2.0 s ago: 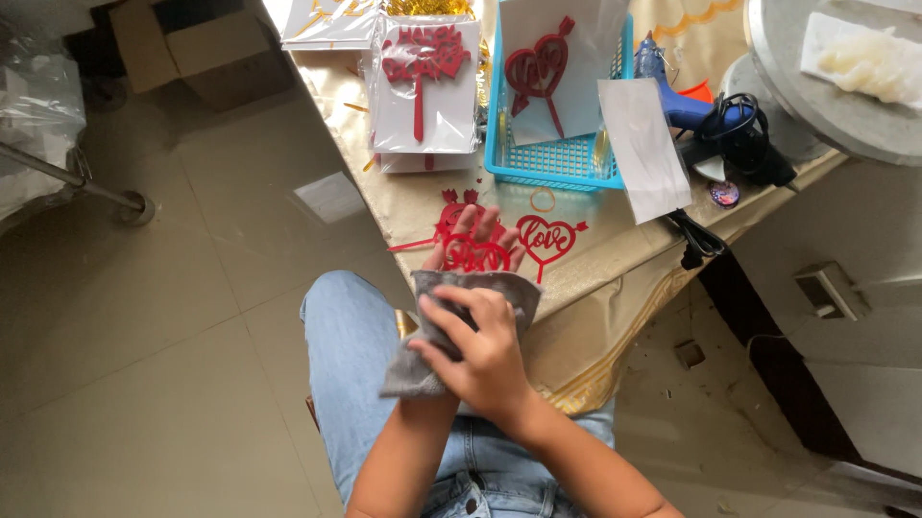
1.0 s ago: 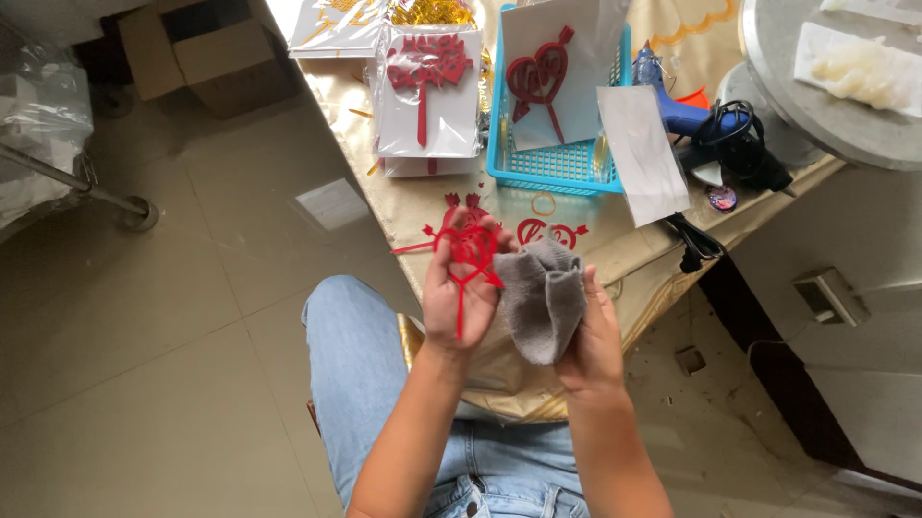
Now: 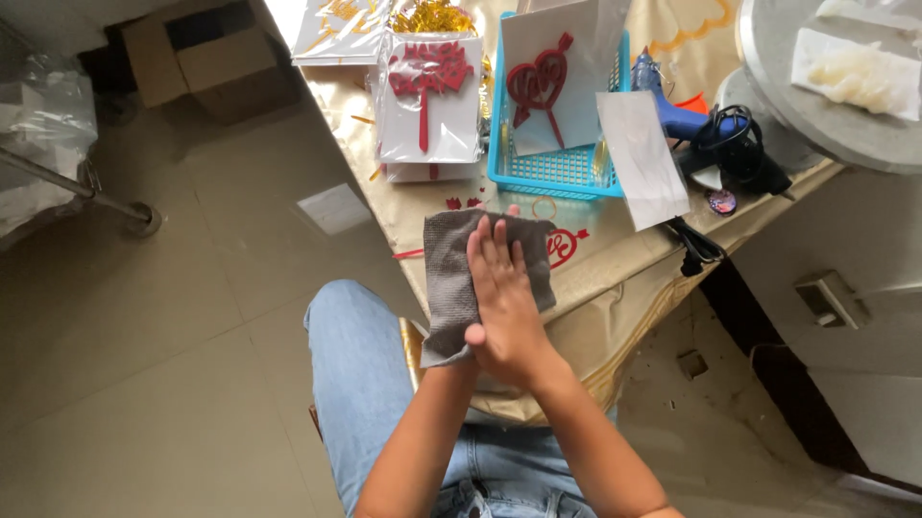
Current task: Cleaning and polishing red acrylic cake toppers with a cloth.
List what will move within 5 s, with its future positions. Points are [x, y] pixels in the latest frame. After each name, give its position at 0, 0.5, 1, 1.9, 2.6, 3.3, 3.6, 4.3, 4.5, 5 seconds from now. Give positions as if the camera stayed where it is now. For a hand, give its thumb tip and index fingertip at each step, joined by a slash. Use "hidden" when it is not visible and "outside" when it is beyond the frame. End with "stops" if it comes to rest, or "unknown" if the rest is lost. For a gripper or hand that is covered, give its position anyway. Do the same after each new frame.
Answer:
gray cloth: [468, 281] [468, 285] [487, 278] [459, 320] [570, 303] [555, 310] [566, 296] [507, 325] [513, 322] [577, 318]
red love heart cake topper: hidden hidden hidden [456, 251] [516, 283] [526, 301] [536, 301] [476, 283] [458, 278] [422, 267]
left hand: [465, 275]/[482, 218] [455, 250]/[467, 202] [483, 310]/[495, 216] [422, 231]/[443, 201] [509, 266]/[477, 218] [529, 327]/[512, 233] [540, 333]/[522, 243] [479, 287]/[472, 205] [491, 277]/[473, 208] [388, 242]/[416, 207]
right hand: [461, 331]/[478, 231] [456, 343]/[473, 245] [471, 314]/[498, 224] [467, 346]/[455, 339] [586, 309]/[552, 277] [521, 319]/[527, 254] [524, 317]/[525, 246] [480, 370]/[468, 361] [505, 367]/[495, 362] [623, 317]/[600, 284]

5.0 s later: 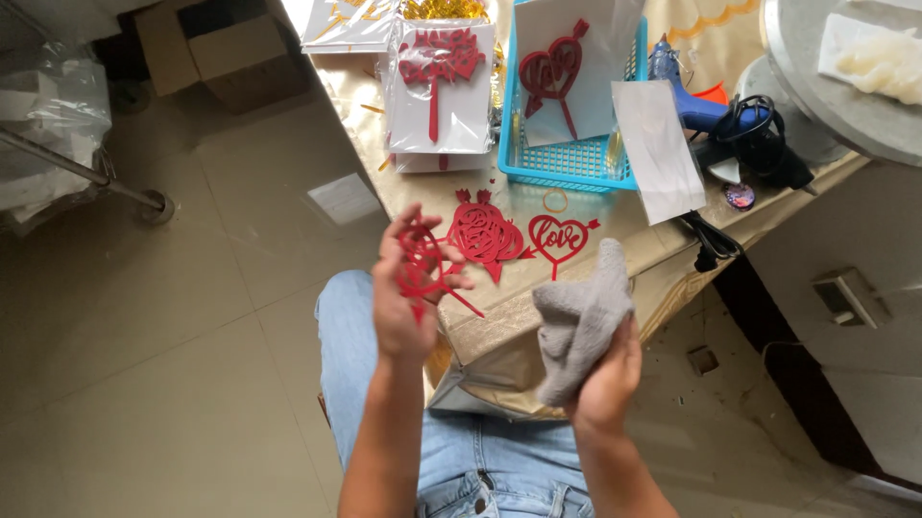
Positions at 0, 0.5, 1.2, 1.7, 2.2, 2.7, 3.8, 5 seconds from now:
gray cloth: [582, 322] [482, 305] [498, 332] stops
red love heart cake topper: [424, 268] [397, 259] [446, 267] [490, 242] [482, 237] stops
left hand: [389, 241]/[418, 206] [364, 232]/[405, 204] [418, 234]/[462, 214] [499, 282]/[525, 256] [498, 274]/[520, 263] [495, 266]/[516, 252] [496, 267]/[520, 251] [499, 271]/[523, 266]
right hand: [630, 321]/[606, 287] [501, 326]/[503, 294] [491, 344]/[477, 341] [513, 320]/[503, 322] [507, 309]/[506, 306] [511, 304]/[516, 298] [513, 292]/[518, 285] [519, 290]/[521, 288]

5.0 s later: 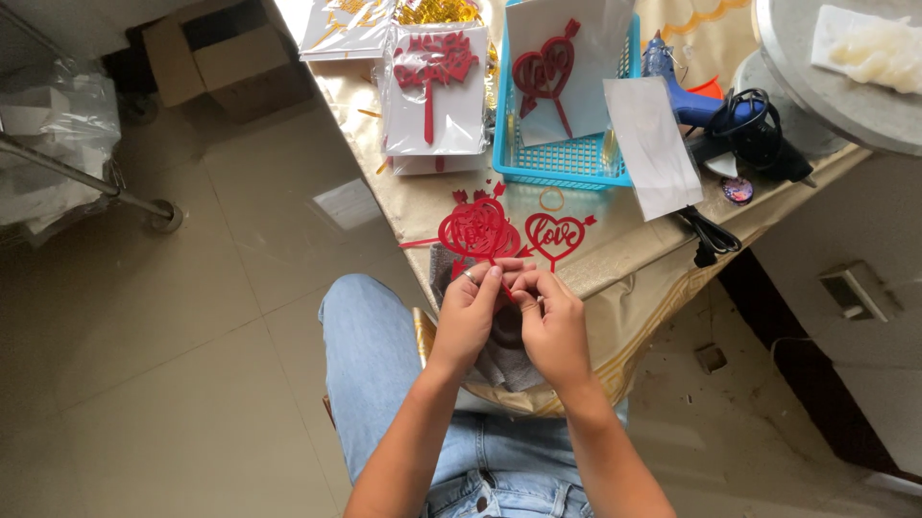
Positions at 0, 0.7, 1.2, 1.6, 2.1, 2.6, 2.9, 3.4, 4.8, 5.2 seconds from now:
red love heart cake topper: [477, 235] [470, 231] [471, 234] [471, 243] [481, 236] [484, 230] [484, 230] [483, 230] [494, 248] [495, 249]
right hand: [517, 288]/[520, 286] [516, 302]/[517, 299] [520, 289]/[523, 289] [537, 282]/[540, 282] [548, 284]/[551, 283] [529, 299]/[529, 298] [528, 303]/[527, 300] [526, 306]/[527, 303] [538, 329]/[544, 330] [536, 332]/[542, 333]

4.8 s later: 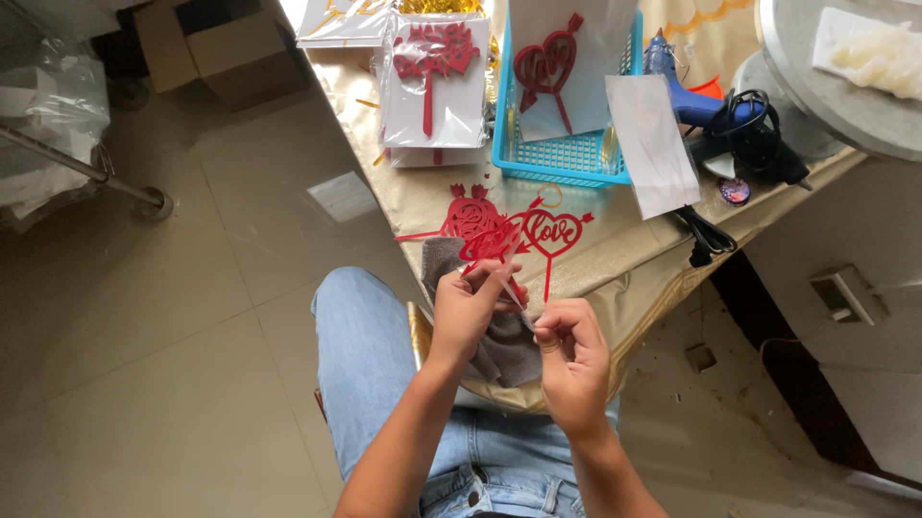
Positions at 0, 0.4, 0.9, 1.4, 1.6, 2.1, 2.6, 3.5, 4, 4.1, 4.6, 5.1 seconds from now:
red love heart cake topper: [493, 245] [493, 245] [490, 244] [489, 240] [487, 241] [487, 243] [481, 237] [488, 243] [482, 226] [482, 229] stops
right hand: [535, 326]/[542, 327] [533, 329]/[539, 330] [520, 334]/[526, 329] [518, 324]/[517, 320] [512, 324]/[511, 321] [505, 325]/[508, 323] [500, 336]/[501, 333] [522, 345]/[520, 343] [516, 367]/[523, 366] [516, 367]/[523, 366] [612, 314]/[615, 310] [713, 294]/[715, 291]

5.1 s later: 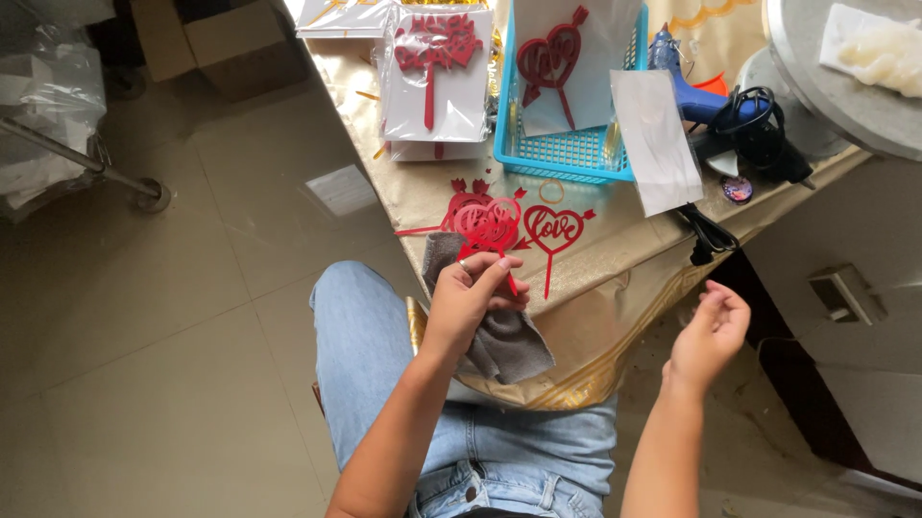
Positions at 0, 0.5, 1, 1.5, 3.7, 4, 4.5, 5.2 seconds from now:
gray cloth: [493, 325] [493, 325] [493, 325] [493, 325] [493, 325] [493, 325] [493, 325] [453, 304]
red love heart cake topper: [488, 230] [480, 225] [476, 220] [477, 220] [478, 238] [484, 240] [483, 258] [377, 272]
left hand: [502, 262]/[518, 264] [492, 260]/[506, 263] [482, 258]/[494, 259] [480, 258]/[492, 261] [487, 282]/[496, 286] [490, 283]/[504, 270] [500, 318]/[452, 221] [325, 267]/[364, 235]
right hand: [715, 293]/[718, 290] [753, 301]/[764, 288] [796, 322]/[793, 313] [763, 328]/[745, 316] [495, 516]/outside [541, 298]/[536, 281] [511, 270]/[498, 274] [426, 323]/[453, 273]

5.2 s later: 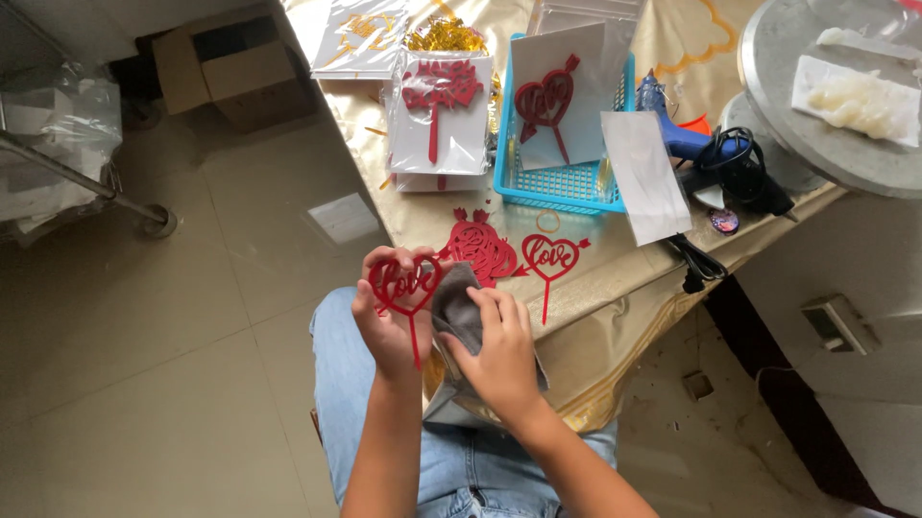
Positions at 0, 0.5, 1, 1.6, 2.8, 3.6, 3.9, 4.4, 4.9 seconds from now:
gray cloth: [470, 319] [503, 330] [597, 303] [644, 323] [538, 305] [543, 308] [538, 313] [532, 315] [545, 297]
red love heart cake topper: [405, 288] [387, 294] [459, 301] [419, 270] hidden hidden [521, 289] [514, 283] [528, 295]
red love heart cake topper: [475, 252] [462, 300] [455, 280] stops
left hand: [359, 282]/[393, 254] [326, 287]/[357, 261] [426, 277]/[457, 263] [387, 252]/[418, 230] [503, 307]/[523, 242] [526, 316]/[521, 245] [520, 313]/[512, 245] [516, 306]/[521, 243] [528, 319]/[528, 254]
right hand: [446, 336]/[472, 290] [514, 322]/[501, 305] [625, 311]/[595, 268] [679, 330]/[648, 282] [535, 372]/[517, 295] [558, 365]/[541, 249] [556, 350]/[524, 267] [540, 362]/[528, 265] [564, 333]/[529, 261]

